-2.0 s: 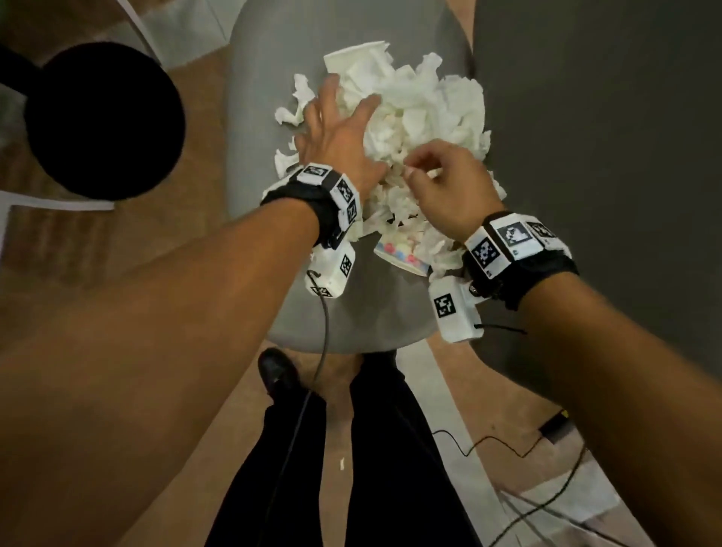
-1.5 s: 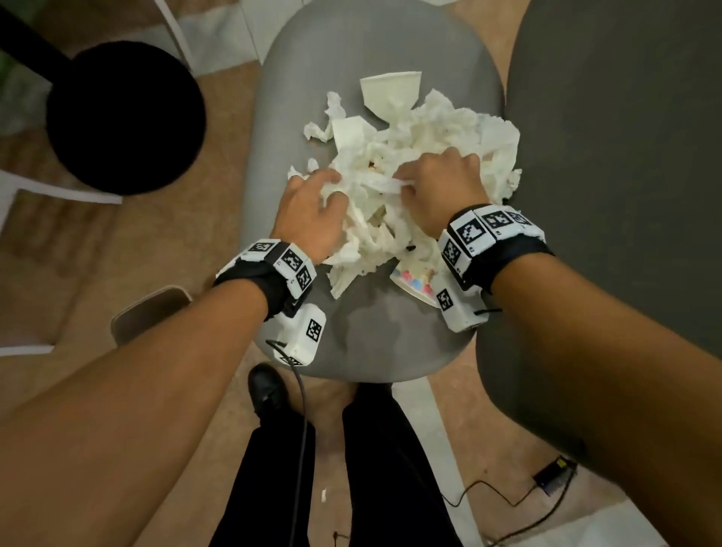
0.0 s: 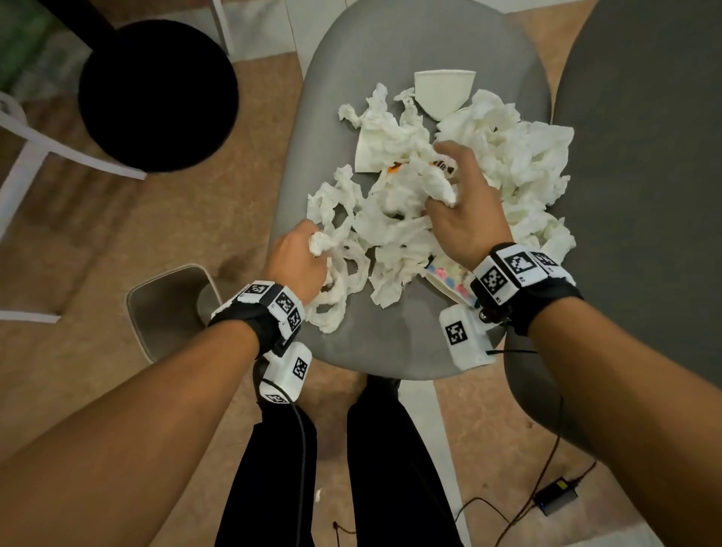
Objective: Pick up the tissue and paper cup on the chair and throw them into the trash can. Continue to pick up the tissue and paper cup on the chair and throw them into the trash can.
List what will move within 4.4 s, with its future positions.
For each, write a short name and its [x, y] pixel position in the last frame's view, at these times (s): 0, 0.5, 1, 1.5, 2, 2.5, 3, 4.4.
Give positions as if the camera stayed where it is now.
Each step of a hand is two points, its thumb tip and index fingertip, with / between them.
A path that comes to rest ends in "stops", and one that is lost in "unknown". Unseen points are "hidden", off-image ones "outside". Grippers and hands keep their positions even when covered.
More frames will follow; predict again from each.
crumpled white tissue: [415, 189] [416, 195] [406, 178] [273, 304] [149, 335] [171, 328] [198, 322] hidden
bunch of torn white tissue: [336, 242] [343, 241] [333, 239] [333, 239] [333, 239] [333, 239] [333, 239] [360, 243]
left hand: [314, 251]/[322, 245] [331, 231]/[329, 232] [303, 228]/[298, 254] [281, 294]/[275, 273] [154, 328]/[166, 323] [163, 341]/[136, 311] [188, 351]/[168, 327] [353, 252]/[349, 254]
right hand: [431, 202]/[430, 161] [428, 192]/[433, 188] [395, 177]/[399, 189] [265, 263]/[265, 300] [131, 345]/[150, 333] [152, 326]/[200, 293] [205, 330]/[218, 305] [377, 259]/[373, 245]

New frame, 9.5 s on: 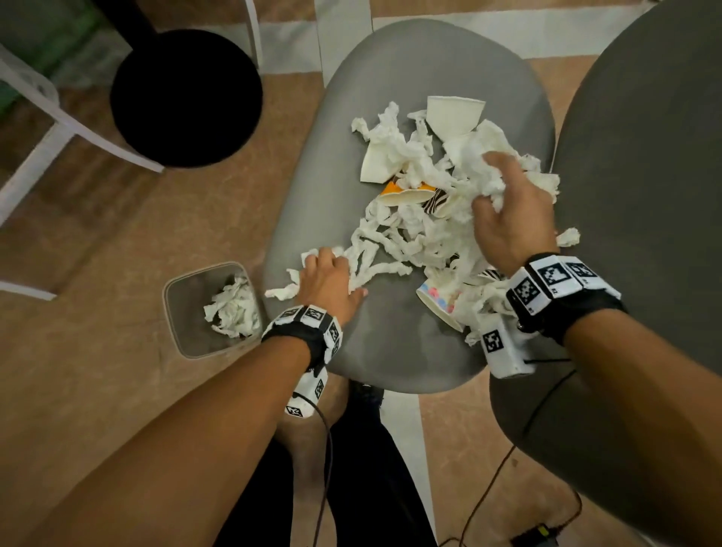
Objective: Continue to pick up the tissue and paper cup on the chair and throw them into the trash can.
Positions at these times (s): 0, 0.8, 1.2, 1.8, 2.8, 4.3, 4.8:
twisted white tissue strip: [296, 282] [282, 283] [210, 279] [188, 315] hidden hidden hidden
small white tissue wad: [381, 231] [351, 246] [283, 247] [228, 303] hidden hidden hidden
torn white tissue: hidden hidden hidden hidden hidden [379, 237] [393, 243]
left hand: [367, 288]/[343, 272] [266, 262]/[266, 247] [214, 295]/[218, 291] [183, 327]/[178, 305] [412, 247]/[427, 198] [403, 271]/[416, 231] [408, 272]/[400, 268]
right hand: [481, 195]/[483, 168] [326, 282]/[337, 244] [268, 255]/[272, 266] [216, 323]/[223, 286] [474, 213]/[462, 205] [469, 203]/[505, 179] [499, 218]/[512, 188]

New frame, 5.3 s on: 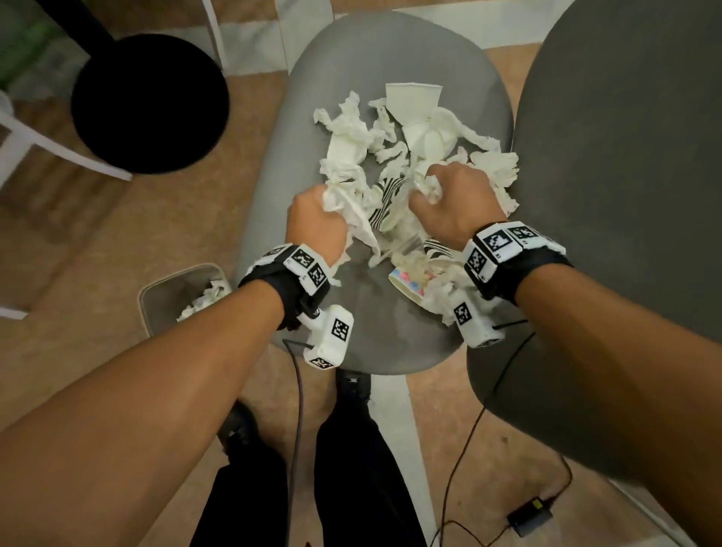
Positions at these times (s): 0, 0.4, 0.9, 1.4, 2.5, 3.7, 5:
torn white tissue: [347, 214] [292, 282] [190, 309] [173, 315] hidden hidden hidden
crumpled white tissue: [420, 194] [350, 240] [216, 296] [191, 299] hidden hidden hidden
orange paper cup: [327, 202] [327, 202] [327, 202] [327, 202] [327, 202] [265, 252] hidden
zebra-striped paper cup: [387, 201] [387, 201] [387, 201] [387, 201] [387, 201] [338, 207] hidden
left hand: [327, 218]/[339, 217] [280, 241]/[264, 258] [185, 286]/[182, 285] [170, 335]/[174, 316] [274, 238]/[277, 217] [267, 269]/[240, 222] [321, 214]/[308, 158]
right hand: [409, 189]/[428, 193] [346, 227]/[369, 244] [207, 279]/[221, 283] [184, 308]/[202, 277] [301, 213]/[290, 212] [301, 203]/[330, 193] [334, 192]/[324, 194]

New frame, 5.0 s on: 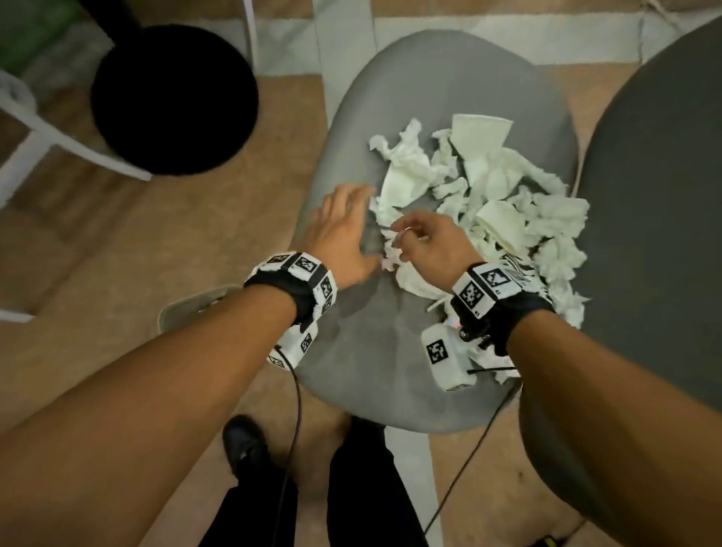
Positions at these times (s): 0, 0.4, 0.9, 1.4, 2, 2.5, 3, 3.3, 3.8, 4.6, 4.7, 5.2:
crushed white paper cup with tissue: [406, 175] [418, 181] [420, 169] [383, 186] [160, 326] [180, 340] hidden hidden hidden hidden hidden hidden
rounded white tissue wad: [499, 173] [500, 170] [489, 170] [472, 169] [212, 316] [207, 319] hidden hidden hidden hidden hidden hidden
small white tissue piece: [413, 277] [413, 277] [413, 277] [413, 277] [413, 277] [413, 277] [413, 277] [413, 277] [386, 219] [400, 230] [393, 221] [265, 273]
long crumpled white tissue: hidden hidden hidden hidden hidden hidden [552, 216] [552, 216] [535, 216] [530, 153] [518, 161] [305, 242]
left hand: [380, 257]/[369, 194] [394, 217]/[423, 174] [388, 188]/[399, 168] [348, 202]/[361, 187] [143, 343]/[145, 321] [178, 364]/[181, 342] [191, 294]/[203, 293] [382, 222]/[379, 191] [418, 246]/[427, 238] [393, 206]/[396, 195] [396, 210]/[382, 227] [271, 262]/[270, 280]
right hand: [402, 238]/[389, 238] [493, 195]/[496, 175] [479, 196]/[517, 157] [466, 200]/[505, 131] [204, 337]/[220, 279] [211, 349]/[218, 306] [230, 293]/[234, 283] [429, 220]/[419, 210] [537, 242]/[539, 204] [518, 153]/[521, 181] [493, 154]/[516, 189] [287, 213]/[298, 246]

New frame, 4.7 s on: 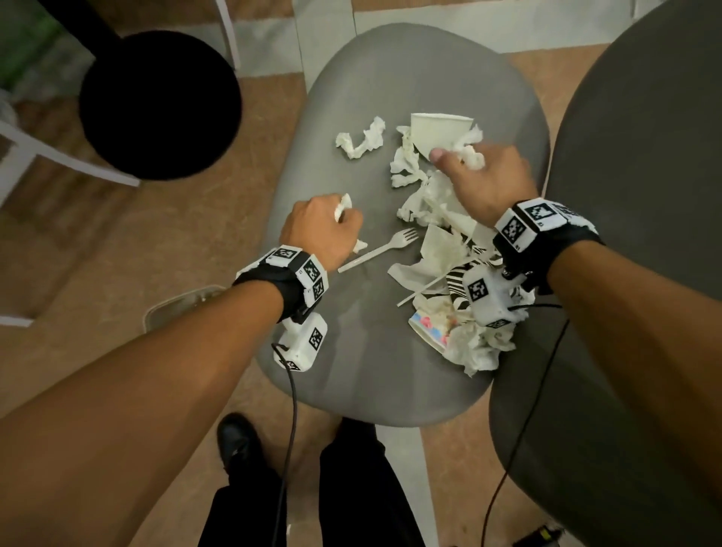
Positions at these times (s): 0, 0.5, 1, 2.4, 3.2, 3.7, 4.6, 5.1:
small white tissue piece: [347, 220] [225, 276] [159, 339] hidden hidden hidden hidden hidden
long crumpled white tissue: [467, 155] [259, 244] [185, 326] hidden hidden hidden hidden hidden
flattened white paper cup: [438, 132] [438, 132] [438, 132] [438, 132] [408, 146] [156, 325] hidden hidden
crushed white paper cup: [467, 215] [467, 215] hidden [451, 199] [448, 173] [160, 283] hidden hidden
left hand: [350, 209]/[339, 226] [231, 265]/[234, 281] [163, 352]/[154, 344] [400, 209]/[405, 181] [412, 178]/[388, 139] [167, 349]/[143, 318] [200, 345]/[204, 325] [179, 294]/[188, 295]
right hand: [440, 149]/[465, 183] [237, 216]/[251, 248] [183, 333]/[184, 301] [448, 222]/[470, 190] [433, 197]/[471, 159] [168, 305]/[180, 260] [231, 348]/[228, 341] [195, 298]/[204, 307]

